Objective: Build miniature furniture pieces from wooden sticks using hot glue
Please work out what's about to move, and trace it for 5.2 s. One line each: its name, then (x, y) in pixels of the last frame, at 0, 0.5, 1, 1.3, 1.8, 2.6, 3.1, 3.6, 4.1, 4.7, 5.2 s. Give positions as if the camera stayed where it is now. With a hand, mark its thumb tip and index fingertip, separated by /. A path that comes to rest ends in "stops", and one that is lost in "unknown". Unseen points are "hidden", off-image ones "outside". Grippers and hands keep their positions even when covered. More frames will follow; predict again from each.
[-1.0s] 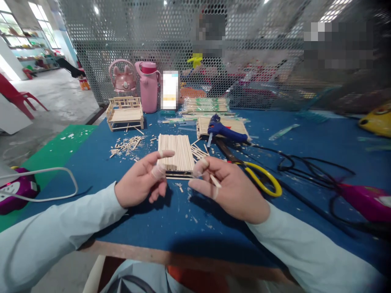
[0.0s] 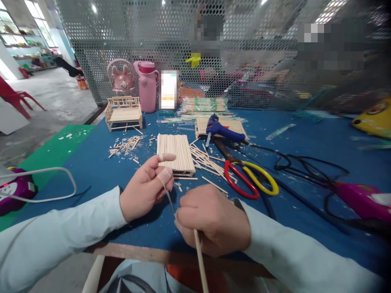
thin wooden stick: (200, 257) (192, 225) (176, 171) (175, 170) (174, 170) (176, 169) (187, 177) (201, 176) (193, 177) (195, 176) (196, 179)
red and yellow handled scissors: (235, 164) (235, 164) (235, 164) (235, 164) (235, 164) (235, 164) (235, 164) (235, 164) (241, 164) (231, 199) (214, 212)
left hand: (179, 166)/(176, 160) (150, 139)/(158, 145) (160, 151)/(158, 152) (145, 134)/(157, 148) (163, 168)/(164, 169) (161, 169)/(162, 171) (184, 182)/(184, 176) (204, 177)/(202, 194) (197, 177)/(193, 193) (197, 177)/(202, 188) (197, 181)/(189, 202)
right hand: (183, 220)/(197, 232) (189, 203)/(195, 209) (194, 168)/(195, 176) (190, 164)/(191, 172) (187, 167)/(184, 169) (204, 171)/(202, 165) (193, 176)/(196, 183) (239, 180)/(276, 199) (257, 180)/(248, 158) (222, 211)/(211, 190) (226, 231)/(201, 197)

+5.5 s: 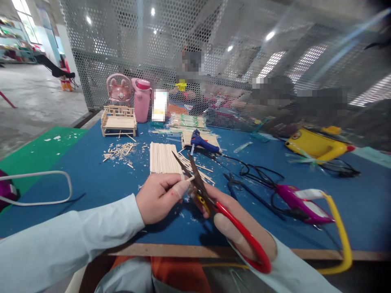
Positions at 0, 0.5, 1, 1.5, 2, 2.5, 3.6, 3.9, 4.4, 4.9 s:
thin wooden stick: (188, 181) (188, 188) (189, 183) (178, 179) (180, 179) (184, 179) (183, 180) (180, 178) (184, 186) (182, 175)
red and yellow handled scissors: (203, 194) (211, 204) (213, 197) (203, 195) (203, 197) (204, 196) (205, 192) (205, 193) (206, 195) (217, 183)
left hand: (188, 182)/(184, 201) (189, 189)/(182, 207) (189, 186)/(187, 203) (185, 180)/(192, 185) (186, 182)/(192, 182) (186, 183)/(190, 177) (183, 183)/(194, 183) (181, 182)/(188, 187) (186, 189)/(193, 201) (189, 179)/(189, 178)
right hand: (215, 217)/(187, 192) (209, 230)/(196, 208) (202, 211)/(200, 204) (184, 212)/(189, 187) (188, 216)/(186, 193) (189, 199)/(192, 199) (187, 216)/(192, 191) (189, 206)/(194, 192) (189, 208)/(194, 190) (209, 195)/(210, 178)

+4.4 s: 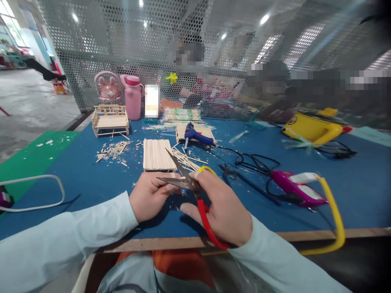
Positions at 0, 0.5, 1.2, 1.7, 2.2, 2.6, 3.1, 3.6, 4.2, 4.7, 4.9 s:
thin wooden stick: (177, 180) (175, 169) hidden hidden (169, 169) (174, 175) (179, 182) (184, 188) (170, 177) (160, 169) (160, 168)
red and yellow handled scissors: (195, 186) (209, 174) (196, 182) (193, 178) (196, 178) (193, 176) (193, 176) (226, 183) (214, 164) stops
left hand: (178, 182)/(186, 193) (180, 172)/(182, 171) (180, 170)/(179, 184) (181, 177)/(176, 188) (182, 170)/(177, 177) (183, 172)/(182, 178) (182, 174)/(182, 180) (178, 191)/(193, 191) (167, 161)/(169, 155) (144, 157)/(146, 159) (149, 172)/(150, 167)
right hand: (183, 200)/(188, 182) (204, 186)/(204, 169) (183, 202)/(187, 178) (184, 190)/(187, 172) (191, 189)/(189, 175) (192, 185)/(189, 168) (194, 183)/(189, 174) (228, 191)/(224, 181) (178, 165)/(179, 168) (172, 166)/(172, 170) (171, 167)/(169, 169)

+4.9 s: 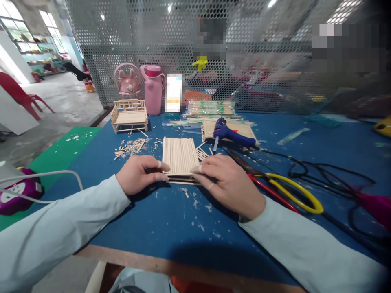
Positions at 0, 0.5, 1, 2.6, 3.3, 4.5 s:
thin wooden stick: (180, 173) (181, 173) (183, 174) hidden (156, 155) (159, 153)
blue hot glue gun: (229, 133) (229, 133) (229, 133) (228, 133) (221, 168) (247, 160)
left hand: (167, 177)/(169, 171) (167, 173)/(169, 174) (168, 174)/(169, 174) (180, 170)/(179, 175) (165, 157)/(163, 158) (165, 161)/(164, 158)
right hand: (195, 173)/(192, 175) (197, 176)/(194, 174) (200, 175)/(198, 179) (221, 141)/(225, 139) (221, 177)/(227, 191) (253, 171)/(275, 189)

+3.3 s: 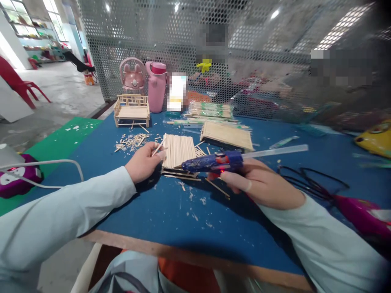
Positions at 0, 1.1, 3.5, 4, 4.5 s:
thin wooden stick: (157, 149) (159, 148) (173, 146) (163, 139) (167, 143)
blue hot glue gun: (219, 163) (242, 156) (244, 131) (225, 156) (216, 158)
left hand: (165, 152)/(163, 153) (165, 156)/(164, 153) (164, 153)/(173, 153) (161, 144)/(165, 144) (163, 150)/(167, 148)
right hand: (217, 171)/(221, 186) (247, 166)/(265, 185) (244, 138)/(249, 130) (236, 162)/(243, 179) (224, 163)/(235, 184)

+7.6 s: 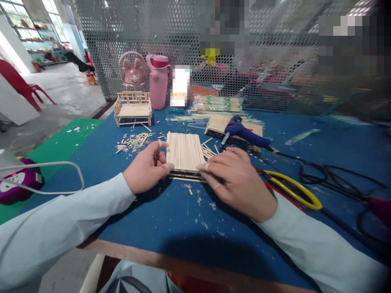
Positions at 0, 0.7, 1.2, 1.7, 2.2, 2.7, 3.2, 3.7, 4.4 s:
thin wooden stick: (186, 180) (186, 180) (186, 180) (186, 180) (186, 180) (187, 180) (223, 154) hidden hidden
bunch of loose wooden sticks: (210, 151) (210, 151) (210, 151) (210, 151) (210, 151) (210, 151) (210, 151) (213, 150) (220, 148)
left hand: (172, 165)/(170, 149) (173, 165)/(171, 150) (172, 162)/(173, 155) (179, 170)/(178, 169) (181, 174)/(180, 162) (173, 156)/(171, 155) (178, 171)/(178, 170) (175, 163)/(176, 156) (173, 178)/(177, 163)
right hand: (202, 171)/(199, 173) (206, 171)/(205, 176) (210, 172)/(206, 175) (204, 172)/(200, 175) (222, 164)/(215, 160) (202, 183)/(203, 186) (230, 164)/(220, 156) (208, 167)/(207, 170) (208, 170)/(202, 169)

